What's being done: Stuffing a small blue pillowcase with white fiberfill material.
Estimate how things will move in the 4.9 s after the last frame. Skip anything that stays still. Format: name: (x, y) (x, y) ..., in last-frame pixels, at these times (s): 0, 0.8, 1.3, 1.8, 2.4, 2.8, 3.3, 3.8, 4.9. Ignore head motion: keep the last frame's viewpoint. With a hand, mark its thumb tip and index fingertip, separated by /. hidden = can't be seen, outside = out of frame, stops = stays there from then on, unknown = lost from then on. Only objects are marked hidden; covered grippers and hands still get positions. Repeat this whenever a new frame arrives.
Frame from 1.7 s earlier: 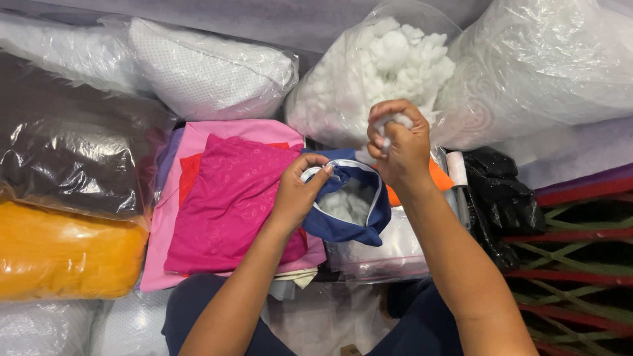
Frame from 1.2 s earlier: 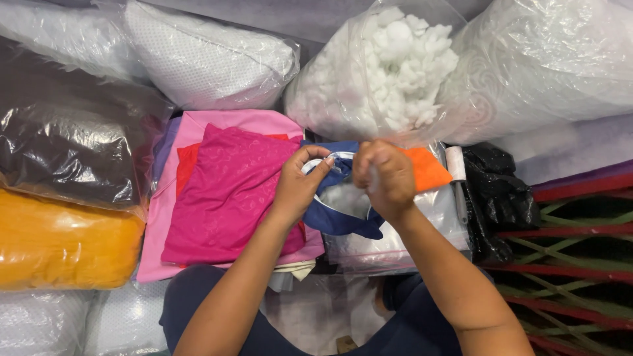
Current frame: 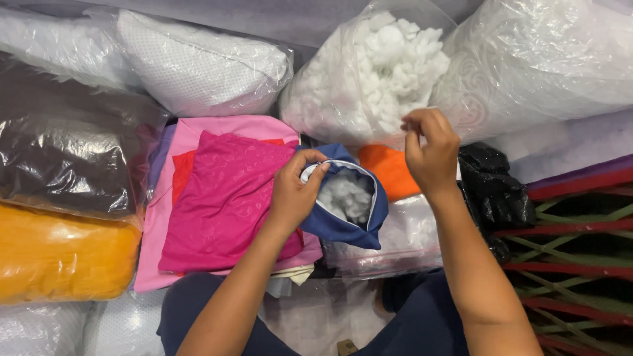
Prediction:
small blue zippered pillowcase: (344, 200) (343, 202) (341, 199) (331, 199) (348, 195) (339, 200) (343, 198) (350, 195) (349, 206)
tuft of white fiberfill: hidden (432, 117) (384, 182) (329, 186) hidden hidden hidden hidden hidden
left hand: (327, 170)/(325, 164) (323, 171)/(328, 169) (322, 174)/(334, 168) (318, 177)/(327, 155) (328, 196)/(326, 147) (318, 182)/(320, 155) (316, 175)/(309, 158) (311, 184)/(305, 164) (338, 167)/(336, 176)
right hand: (415, 130)/(402, 123) (461, 93)/(435, 89) (389, 162)/(379, 176) (343, 199)/(343, 197) (387, 172)/(389, 176) (358, 197)/(355, 190) (388, 205)/(377, 196) (398, 180)/(391, 185) (376, 193)/(386, 166)

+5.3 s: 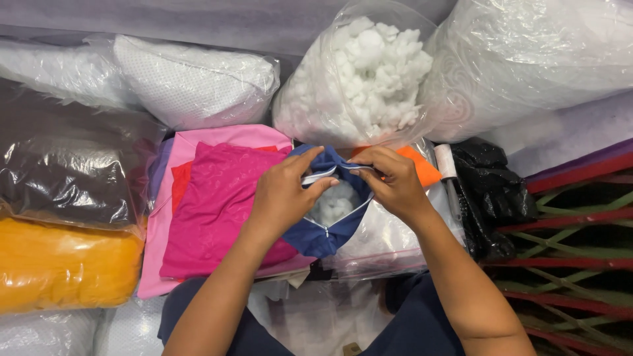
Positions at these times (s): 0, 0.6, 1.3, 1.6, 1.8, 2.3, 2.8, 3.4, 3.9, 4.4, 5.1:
small blue zippered pillowcase: (329, 206) (328, 201) (328, 200) (328, 199) (329, 201) (336, 195) (336, 200) (365, 199) (365, 199) (363, 196) (343, 185)
tuft of white fiberfill: hidden hidden (404, 74) (409, 89) (419, 89) (405, 93) (393, 102) (431, 120) (407, 124) (432, 125) (412, 119)
left hand: (333, 184)/(322, 150) (317, 158)/(315, 153) (316, 158)/(314, 154) (315, 158)/(314, 154) (316, 159)/(315, 155) (324, 165)/(319, 144) (329, 178)/(327, 137) (341, 122)/(343, 123) (388, 121)/(384, 94) (413, 200)/(419, 181) (333, 164)/(334, 154)
right hand: (351, 168)/(351, 165) (364, 115)/(382, 94) (383, 91)/(408, 71) (401, 75)/(406, 73) (427, 72)/(437, 75) (391, 83)/(395, 75) (374, 101)/(381, 89) (426, 117)/(432, 110) (416, 114)/(407, 111) (421, 128)/(433, 126) (411, 111)/(419, 103)

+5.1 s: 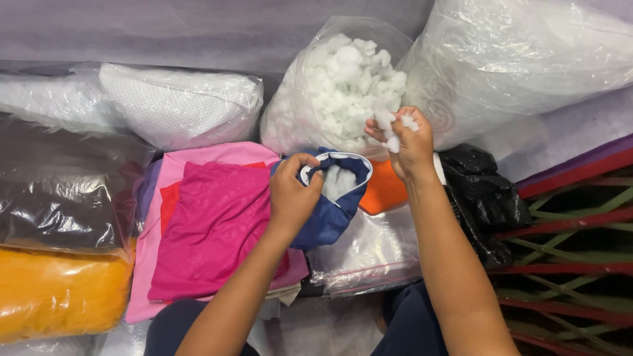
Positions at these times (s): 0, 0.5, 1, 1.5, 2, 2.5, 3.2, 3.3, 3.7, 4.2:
small blue zippered pillowcase: (328, 198) (317, 197) (305, 207) (309, 201) (312, 198) (308, 199) (299, 206) (297, 204) (297, 204) (293, 201)
tuft of white fiberfill: (395, 129) (367, 133) (318, 159) (313, 181) hidden hidden hidden hidden hidden hidden
tuft of white fiberfill: hidden hidden hidden hidden (384, 119) (381, 142) (298, 185) (293, 184) (297, 186) hidden
left hand: (318, 177)/(317, 167) (300, 164)/(298, 157) (293, 174)/(297, 160) (298, 175)/(284, 158) (289, 182)/(293, 179) (298, 185)/(281, 172) (289, 206)/(288, 158) (286, 203)/(277, 153) (284, 210)/(285, 158) (281, 182)/(272, 161)
right hand: (393, 121)/(400, 113) (356, 138)/(363, 133) (297, 195)/(302, 168) (324, 159)/(336, 112) (381, 124)/(381, 108) (378, 140)/(382, 132) (305, 190)/(297, 186) (310, 196)/(299, 176) (298, 195)/(290, 191) (304, 175)/(309, 157)

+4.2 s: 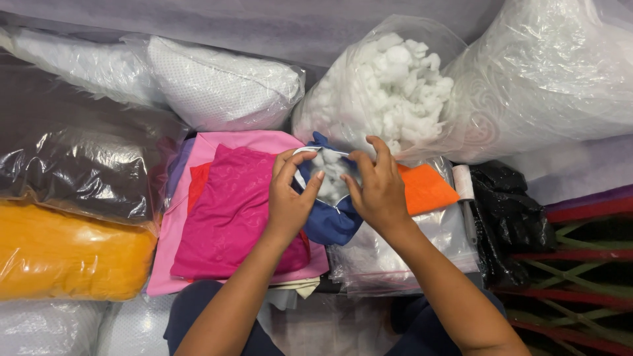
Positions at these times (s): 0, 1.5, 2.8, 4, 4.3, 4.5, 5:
small blue zippered pillowcase: (330, 196) (344, 200) (356, 208) (341, 211) (350, 209) stops
tuft of white fiberfill: hidden hidden (434, 115) (337, 195) hidden hidden hidden
left hand: (322, 176)/(317, 154) (318, 183)/(312, 171) (322, 180)/(338, 168) (317, 186)/(334, 164) (336, 198)/(339, 163) (333, 193)/(338, 165) (330, 189)/(338, 163)
right hand: (344, 172)/(353, 155) (384, 200)/(358, 177) (440, 107)/(434, 97) (348, 200)/(336, 198) (389, 136)/(415, 105) (422, 109)/(418, 109) (409, 105)/(416, 105)

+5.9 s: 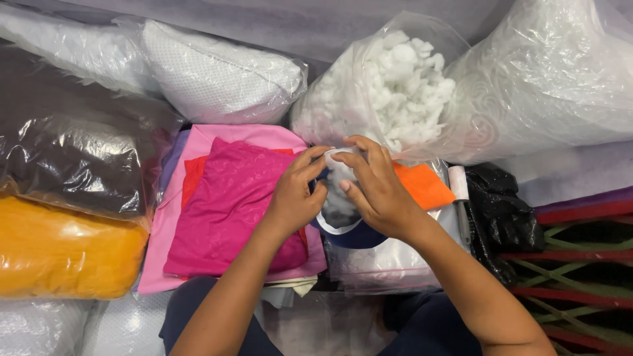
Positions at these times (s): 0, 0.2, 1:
right hand: (388, 153)/(386, 165) (363, 193)/(368, 194) (383, 193)/(391, 180)

